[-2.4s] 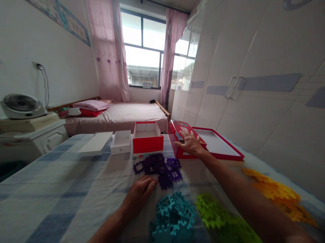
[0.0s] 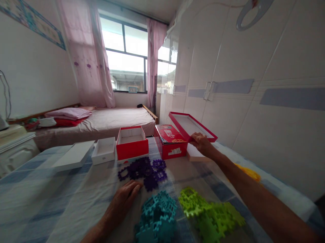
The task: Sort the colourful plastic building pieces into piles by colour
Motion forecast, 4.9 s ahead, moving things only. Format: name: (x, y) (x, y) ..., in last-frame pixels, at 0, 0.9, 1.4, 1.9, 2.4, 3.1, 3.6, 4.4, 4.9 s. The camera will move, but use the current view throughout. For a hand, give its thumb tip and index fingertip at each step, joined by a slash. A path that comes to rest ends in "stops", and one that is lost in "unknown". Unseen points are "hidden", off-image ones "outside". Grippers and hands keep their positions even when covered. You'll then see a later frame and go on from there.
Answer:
magenta box lid with flower design: (192, 127) (175, 132) stops
bunch of yellow building pieces: (249, 173) (249, 173) (237, 173) (236, 169) (196, 150) stops
small bunch of yellow building pieces: hidden hidden hidden hidden hidden (237, 169) (234, 171) (230, 166) (232, 163)
right hand: (190, 142)/(189, 142) (199, 159)/(198, 154) (228, 166)/(238, 163) (238, 163)/(237, 163) (203, 139)/(205, 137) (226, 166)/(224, 167) (217, 148)/(223, 145) (229, 163)/(231, 160) (227, 163)/(227, 159)

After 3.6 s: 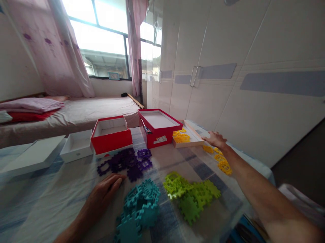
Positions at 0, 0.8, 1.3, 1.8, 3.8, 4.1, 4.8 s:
small bunch of yellow building pieces: (214, 152) (211, 148) (213, 145) (223, 155) hidden (182, 133) (182, 133)
yellow building piece: (225, 168) (225, 168) (225, 168) (225, 168) (225, 168) (224, 167) (220, 164)
right hand: (200, 133)/(206, 129) (211, 146)/(212, 143) (209, 145)/(209, 142) (210, 137)/(213, 134) unknown

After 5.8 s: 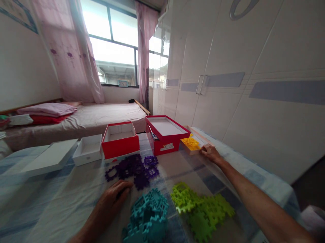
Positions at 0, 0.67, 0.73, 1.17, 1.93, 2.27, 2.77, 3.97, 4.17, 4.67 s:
red printed closed box: (165, 141) (165, 141) (165, 141) (165, 141) (165, 141) (165, 141) (165, 141) (165, 141) (165, 141) (160, 135)
magenta box lid with flower design: (167, 127) (167, 126) (167, 126) (199, 122) (193, 134) (192, 134) (193, 134) (195, 130) (195, 130) (198, 131)
shallow cream box: (196, 143) (193, 149) (193, 149) (193, 149) (193, 149) (193, 149) (189, 148) (197, 142) (197, 142) (204, 144)
right hand: (202, 151)/(201, 150) (182, 136)/(178, 133) (182, 135)/(179, 132) (207, 133)/(205, 136) (201, 139)/(198, 143) (199, 140)/(204, 145) (189, 146)/(189, 137) (193, 140)/(189, 133) (193, 139)/(189, 133) (159, 135)/(161, 127)

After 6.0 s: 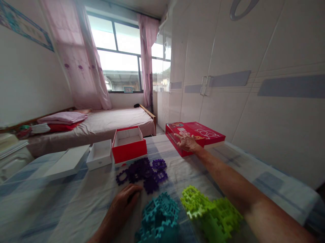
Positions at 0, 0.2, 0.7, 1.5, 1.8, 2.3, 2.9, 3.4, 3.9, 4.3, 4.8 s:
red open box with white interior: (129, 144) (129, 144) (129, 144) (129, 144) (129, 144) (128, 144) (152, 114) (267, 163) (254, 172) (257, 175) (257, 175)
bunch of lime green building pieces: (224, 212) (224, 212) (224, 212) (224, 212) (224, 212) (224, 212) (224, 212) (224, 212) (224, 212) (224, 212) (213, 215)
right hand: (178, 142)/(175, 134) (180, 143)/(176, 135) (220, 154)/(217, 152) (216, 158)/(215, 158) (219, 151)/(216, 148) (135, 154)/(129, 142) (169, 140)/(178, 131) (304, 200)/(317, 192) (288, 198)/(295, 193) (287, 210)/(287, 182) (215, 242)/(204, 196)

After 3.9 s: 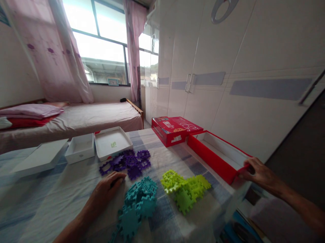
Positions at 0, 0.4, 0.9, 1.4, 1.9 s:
bunch of lime green building pieces: (198, 185) (198, 185) (186, 189) (181, 180) (207, 148)
right hand: (239, 171)/(244, 167) (234, 177)/(237, 159) (185, 208)/(180, 176) (181, 186)/(178, 175) (202, 146)/(201, 144)

